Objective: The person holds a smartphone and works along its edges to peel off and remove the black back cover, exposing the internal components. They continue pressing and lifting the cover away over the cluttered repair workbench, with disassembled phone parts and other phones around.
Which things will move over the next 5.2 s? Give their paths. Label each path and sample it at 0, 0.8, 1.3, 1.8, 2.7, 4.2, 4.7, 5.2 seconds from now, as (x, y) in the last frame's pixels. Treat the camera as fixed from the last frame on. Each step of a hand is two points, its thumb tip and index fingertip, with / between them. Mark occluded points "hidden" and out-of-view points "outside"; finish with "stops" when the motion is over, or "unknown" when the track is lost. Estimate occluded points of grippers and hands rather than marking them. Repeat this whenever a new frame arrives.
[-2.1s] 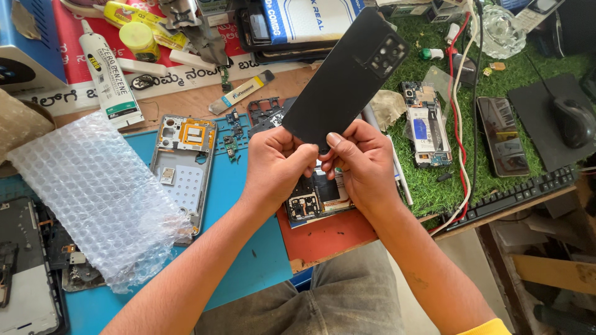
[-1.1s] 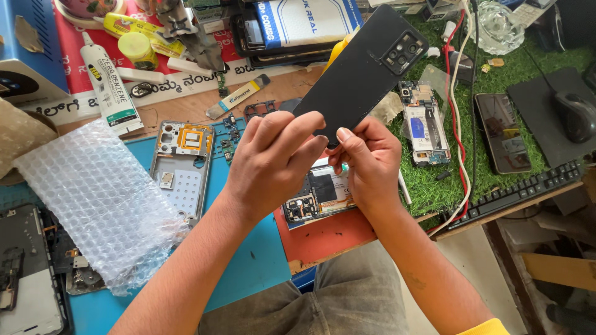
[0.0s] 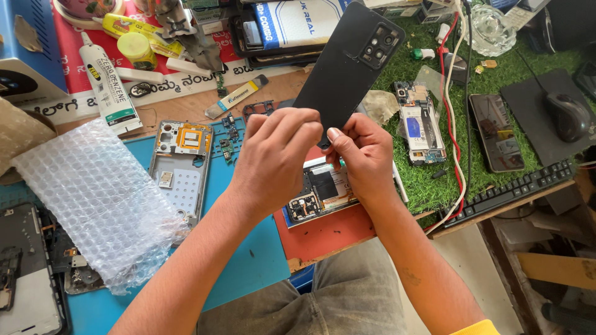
black phone back cover: (348, 73) (360, 68) (357, 71) (345, 81) (343, 76) (348, 76) (352, 80) (331, 68)
left hand: (301, 145)/(315, 134) (286, 111)/(282, 125) (315, 135)/(314, 133) (324, 138)/(307, 153) (315, 138)/(312, 141) (319, 145)/(320, 140) (326, 150)/(322, 149) (314, 138)/(314, 135)
right hand: (333, 132)/(337, 142) (361, 119)/(355, 128) (357, 122)/(352, 131) (335, 147)/(330, 140) (333, 148)/(325, 144) (332, 146)/(327, 147) (335, 146)/(329, 149) (342, 136)/(336, 136)

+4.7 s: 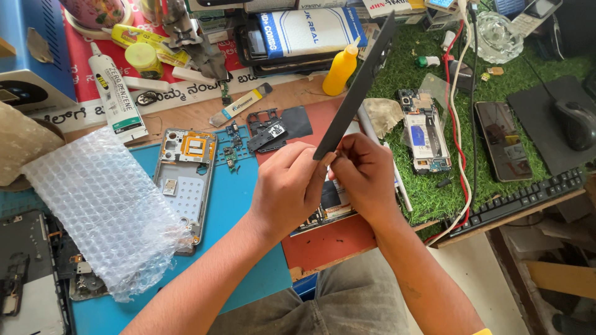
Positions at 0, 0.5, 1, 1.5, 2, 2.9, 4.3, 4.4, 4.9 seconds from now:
black phone back cover: (356, 87) (334, 76) (317, 85) (328, 93) (354, 89) (360, 88) (363, 88) (362, 88) (343, 82)
left hand: (329, 158)/(326, 157) (318, 146)/(318, 142) (308, 138)/(295, 164) (319, 148)/(312, 158) (322, 152)/(320, 151) (324, 154)/(324, 151) (325, 153)/(324, 148) (322, 153)/(324, 147) (319, 143)/(315, 146)
right hand: (339, 153)/(332, 155) (346, 143)/(340, 142) (352, 140)/(349, 143) (334, 156)/(337, 145) (337, 160)/(339, 151) (340, 160)/(343, 150) (344, 159)/(356, 158) (345, 160)/(356, 157) (341, 159)/(358, 142)

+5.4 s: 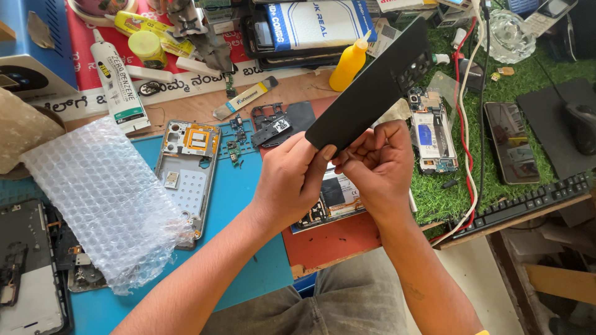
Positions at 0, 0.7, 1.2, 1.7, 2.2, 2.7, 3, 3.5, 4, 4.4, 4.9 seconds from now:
black phone back cover: (369, 87) (353, 81) (355, 83) (334, 76) (357, 99) (308, 171) (307, 171) (306, 163) (301, 157) (300, 158) (309, 167)
left hand: (328, 150)/(331, 143) (327, 148)/(329, 141) (326, 145)/(320, 148) (310, 133)/(298, 152) (316, 152)/(307, 168) (317, 150)/(316, 148) (310, 146)/(311, 142) (314, 145)/(310, 158) (305, 135)/(308, 145) (305, 136)/(308, 142) (319, 148)/(320, 157)
right hand: (346, 157)/(376, 143) (344, 148)/(365, 150) (375, 135)/(393, 141) (358, 137)/(367, 132) (376, 132)/(367, 127) (341, 167)/(332, 166) (347, 163)/(333, 163) (335, 159)/(338, 160) (350, 145)/(354, 146) (366, 137)/(370, 136) (338, 160)/(337, 156)

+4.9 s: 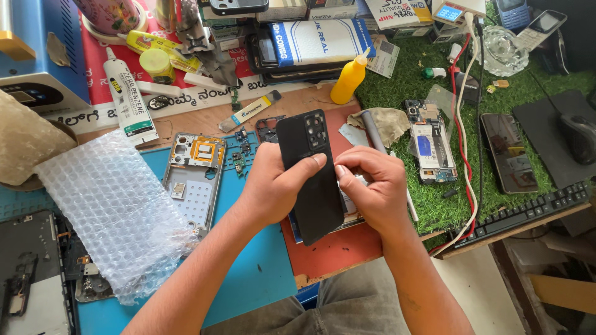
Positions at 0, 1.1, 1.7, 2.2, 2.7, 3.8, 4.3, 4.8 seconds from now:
right hand: (339, 170)/(339, 167) (357, 154)/(347, 156) (343, 172)/(334, 166) (351, 169)/(347, 169) (348, 174)/(344, 166) (351, 167)/(346, 163) (353, 164)/(343, 161) (354, 169)/(352, 167)

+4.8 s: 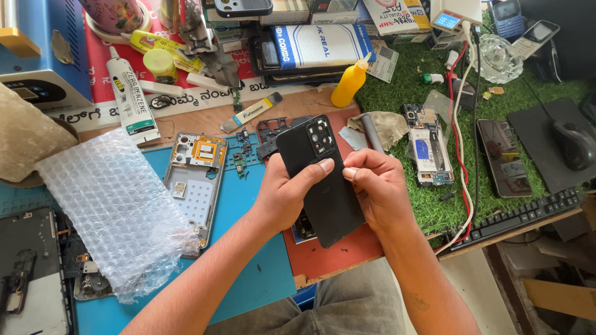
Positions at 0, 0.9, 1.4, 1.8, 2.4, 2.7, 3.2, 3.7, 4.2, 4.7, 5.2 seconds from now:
black phone back cover: (320, 181) (316, 175) (311, 173) (310, 172) (312, 171) (313, 171) stops
left hand: (327, 165)/(327, 169) (325, 160)/(320, 171) (317, 153)/(319, 154) (316, 153)/(318, 159) (321, 156)/(317, 166) (320, 153)/(318, 164) (323, 154)/(320, 163) (325, 154)/(322, 164) stops
right hand: (352, 172)/(350, 170) (342, 165)/(343, 167) (355, 154)/(357, 154) (348, 174)/(339, 171) (343, 175)/(340, 177) (346, 176)/(341, 174) (348, 174)/(341, 172) (352, 174)/(345, 172) (352, 176)/(344, 171) (352, 177)/(345, 172) (351, 175)/(349, 171)

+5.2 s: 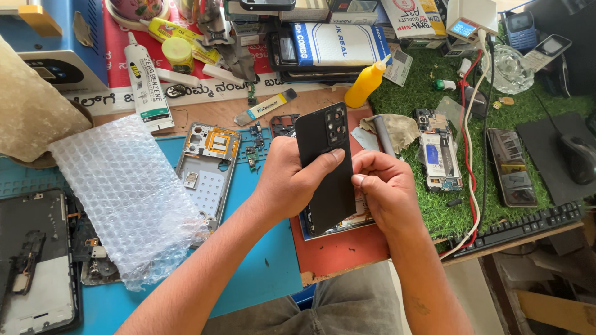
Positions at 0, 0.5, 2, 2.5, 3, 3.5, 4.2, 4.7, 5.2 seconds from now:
right hand: (358, 176)/(356, 172) (358, 180)/(353, 172) (351, 181)/(345, 179) (364, 178)/(349, 176) (357, 178)/(348, 180) (355, 179)/(347, 176) (358, 180)/(350, 176) stops

